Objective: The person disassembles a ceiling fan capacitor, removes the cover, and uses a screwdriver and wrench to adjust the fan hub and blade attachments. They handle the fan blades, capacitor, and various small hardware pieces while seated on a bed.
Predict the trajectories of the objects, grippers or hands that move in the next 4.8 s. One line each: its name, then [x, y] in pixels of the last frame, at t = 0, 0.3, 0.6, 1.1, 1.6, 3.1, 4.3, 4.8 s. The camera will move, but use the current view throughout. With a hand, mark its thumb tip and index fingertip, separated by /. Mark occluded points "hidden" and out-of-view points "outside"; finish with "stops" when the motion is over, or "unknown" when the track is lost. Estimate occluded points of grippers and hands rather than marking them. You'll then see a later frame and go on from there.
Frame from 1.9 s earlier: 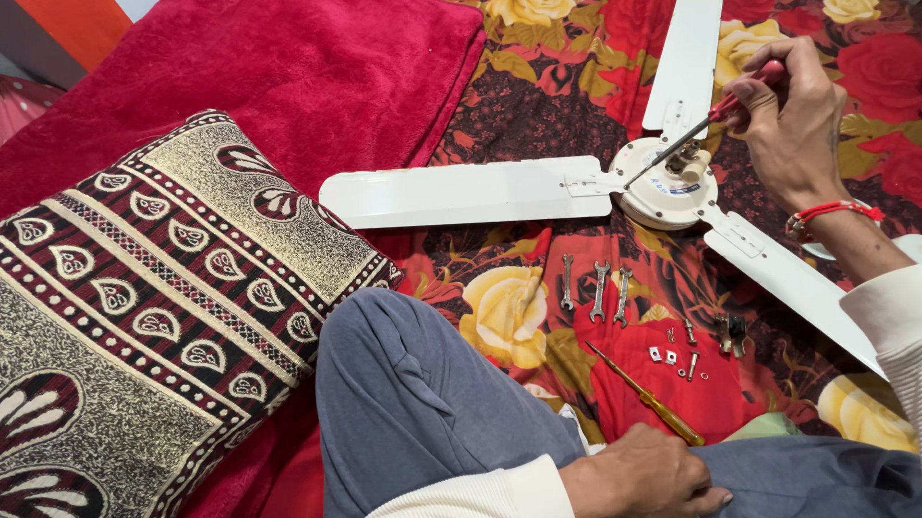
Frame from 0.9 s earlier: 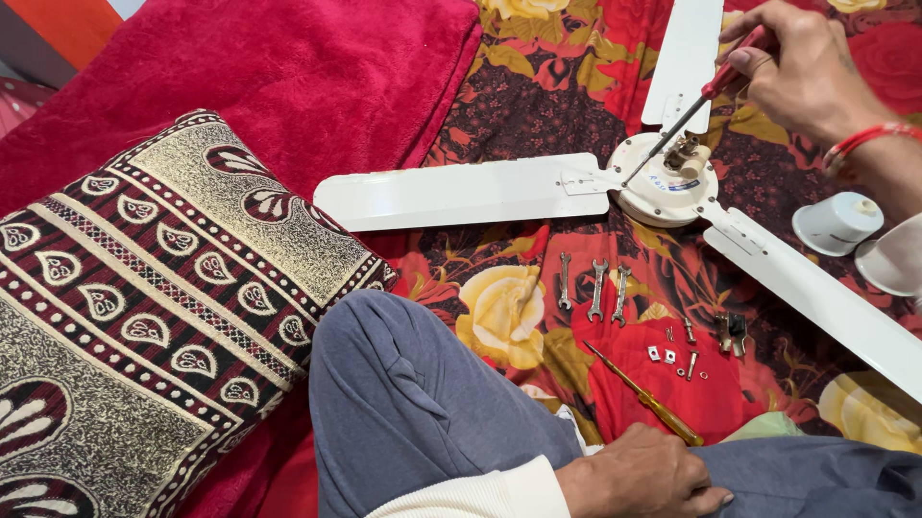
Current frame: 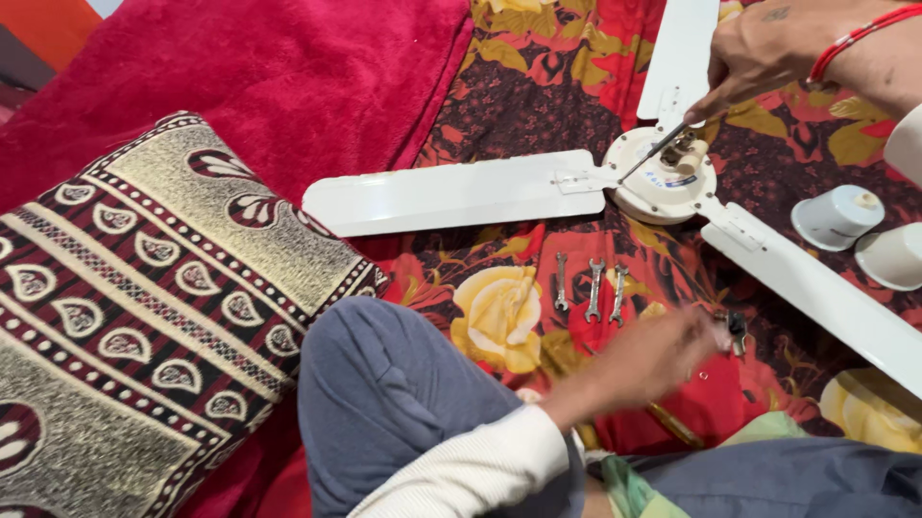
red-handled screwdriver: [683, 127] [686, 115] [694, 100] [687, 106] [678, 109] [695, 97] [704, 95] [695, 97]
small blade screw: [618, 183] hidden hidden hidden hidden [669, 173] [669, 174] [658, 174]
left hand: [713, 341]/[699, 347] [691, 149]/[677, 116] [681, 120]/[684, 112] [677, 125]/[686, 127] [684, 126]/[685, 117] [672, 125]/[669, 121] [684, 128]/[674, 117] [675, 125]/[680, 116]
right hand: [708, 111]/[723, 82] [706, 101]/[717, 70] [701, 100]/[710, 71] [700, 117]/[708, 87] [699, 112]/[700, 87] [707, 58]/[733, 30] [720, 52]/[737, 31] [716, 57]/[718, 28]

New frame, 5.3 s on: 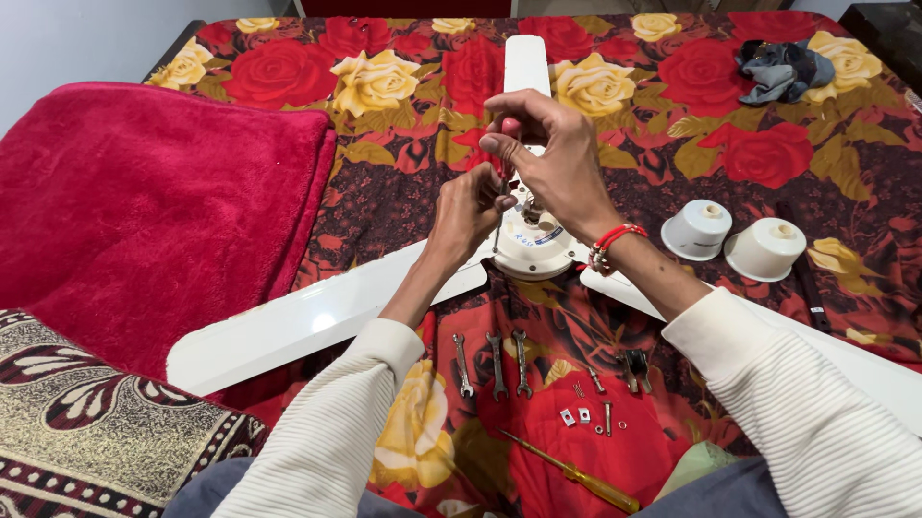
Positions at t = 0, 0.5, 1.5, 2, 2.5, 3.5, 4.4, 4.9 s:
left hand: [511, 195]/[494, 193] [500, 201]/[510, 195] [496, 197]/[503, 192] [520, 194]/[508, 187] [510, 194]/[503, 187] [523, 187]/[512, 176] [501, 185]/[508, 176] [505, 175]/[505, 170]
right hand: [484, 140]/[487, 112] [503, 133]/[485, 115] [496, 123]/[485, 113] [495, 131]/[498, 116] [490, 128]/[487, 101] [486, 119]/[480, 100] [483, 122]/[488, 107] [496, 117]/[489, 95]

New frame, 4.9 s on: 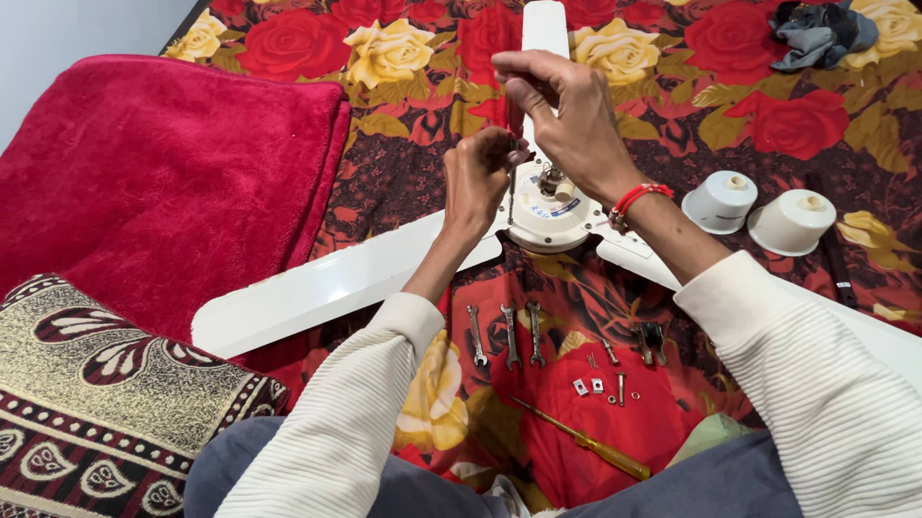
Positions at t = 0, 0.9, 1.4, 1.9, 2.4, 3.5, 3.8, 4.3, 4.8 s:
left hand: [516, 148]/[516, 143] [521, 162]/[508, 153] [525, 158]/[509, 152] [519, 158]/[513, 149] [511, 161]/[515, 150] [517, 161]/[519, 151] [530, 169]/[519, 156] [527, 172]/[519, 156] [499, 188]/[522, 162]
right hand: [505, 84]/[497, 60] [508, 87]/[505, 69] [497, 84]/[502, 67] [501, 99]/[492, 80] [493, 105]/[498, 77] [504, 104]/[503, 64] [499, 109]/[512, 78] [500, 121]/[514, 72] [527, 113]/[524, 59]

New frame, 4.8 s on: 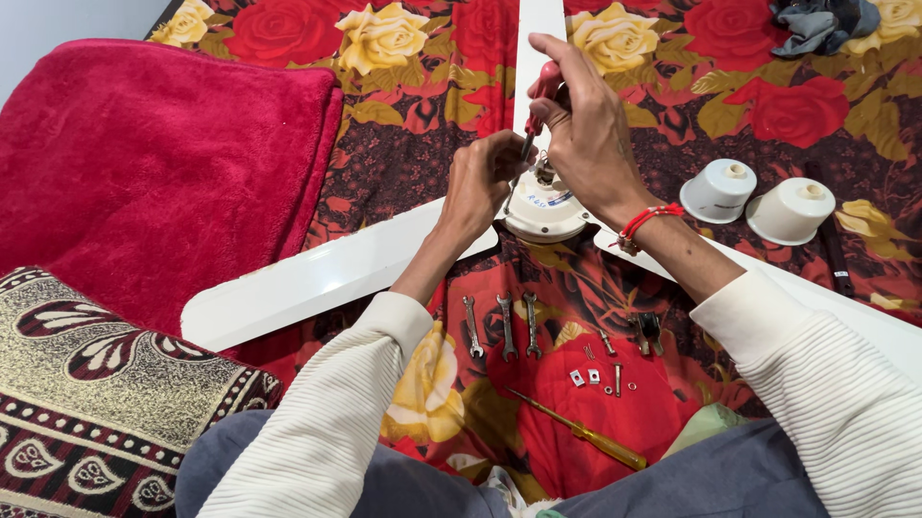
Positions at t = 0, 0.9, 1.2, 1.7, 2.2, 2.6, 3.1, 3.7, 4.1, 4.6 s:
red-handled screwdriver: [534, 124] [513, 135] [513, 134] [513, 134] [515, 136] [486, 169] [500, 361] [502, 354] [503, 355] [488, 339]
left hand: [503, 179]/[527, 152] [520, 168]/[502, 161] [525, 159]/[520, 148] [535, 165]/[503, 161] [523, 161]/[519, 148] [457, 200]/[491, 180] [472, 369]/[485, 363] [477, 348]/[482, 354] [479, 348]/[481, 355] [465, 349]/[471, 349]
right hand: [533, 101]/[531, 44] [499, 99]/[507, 71] [506, 103]/[498, 71] [508, 106]/[506, 70] [522, 96]/[497, 62] [546, 61]/[531, 57] [508, 210]/[512, 199] stops

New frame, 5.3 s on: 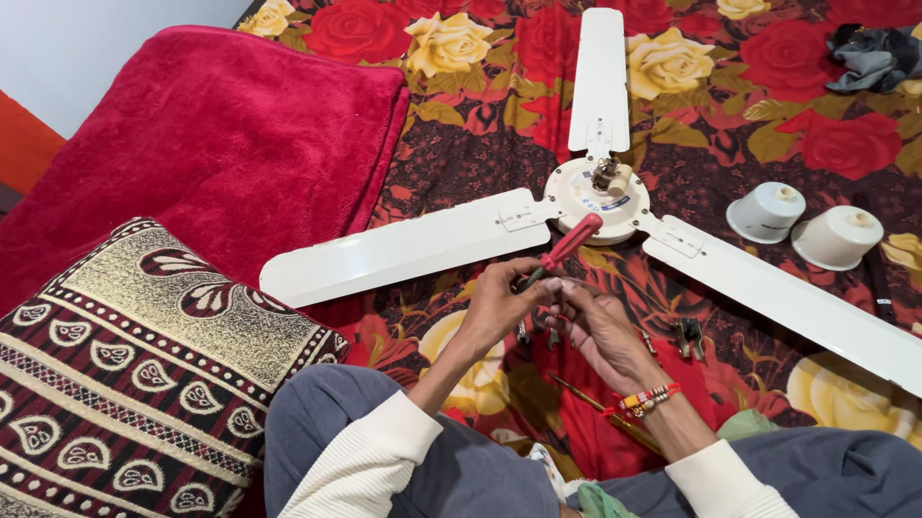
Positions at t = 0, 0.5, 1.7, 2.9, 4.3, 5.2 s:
red-handled screwdriver: [547, 263] [543, 263] [548, 276] [573, 284] [585, 116] [566, 112]
small blade screw: [559, 286] [557, 288] [640, 274] hidden [639, 307] [639, 307]
left hand: [553, 284]/[553, 279] [554, 279]/[559, 282] [562, 291]/[551, 305] [564, 304]/[579, 288] [519, 261]/[524, 240] [567, 128]/[551, 88]
right hand: [571, 286]/[551, 287] [563, 287]/[559, 289] [646, 278]/[644, 270] [592, 290]/[615, 245] [588, 98]/[614, 53] [571, 90]/[592, 97]

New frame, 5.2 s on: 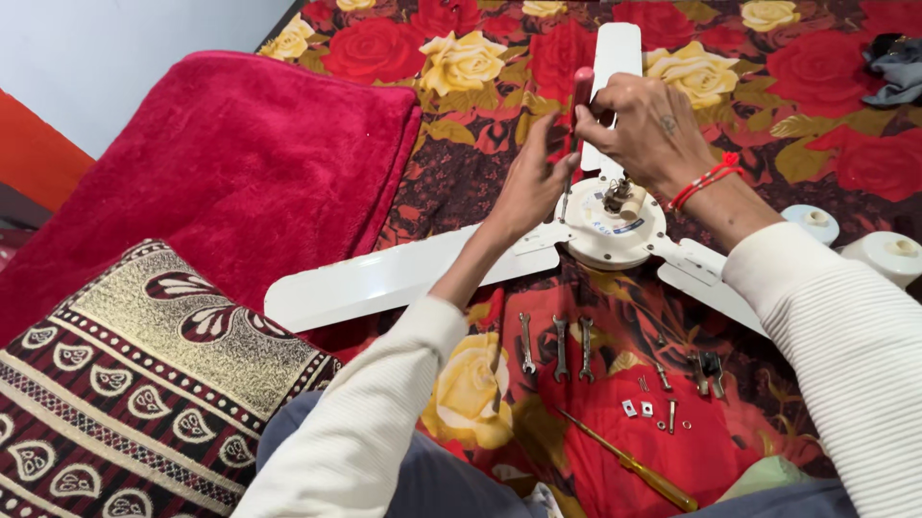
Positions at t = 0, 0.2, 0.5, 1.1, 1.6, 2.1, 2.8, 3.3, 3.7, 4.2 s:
red-handled screwdriver: [575, 137] [585, 133] [597, 129] [601, 135] [584, 136] [583, 140] [566, 143] [588, 161] [582, 147] [559, 145]
left hand: [577, 152]/[561, 111] [592, 134]/[592, 117] [602, 137]/[600, 130] [613, 117]/[609, 107] [582, 125]/[581, 120] [574, 115]/[584, 120] [567, 134]/[560, 114] [600, 160]/[613, 147] [595, 152]/[605, 152] [575, 148]/[568, 153]
right hand: [580, 115]/[603, 121] [591, 113]/[617, 115] [599, 79]/[615, 77] [607, 76]/[620, 83] [582, 81]/[600, 84] [589, 97]/[596, 84] [564, 116]/[564, 96] [603, 118]/[617, 109] [592, 126]/[603, 112] [541, 131]/[554, 107]

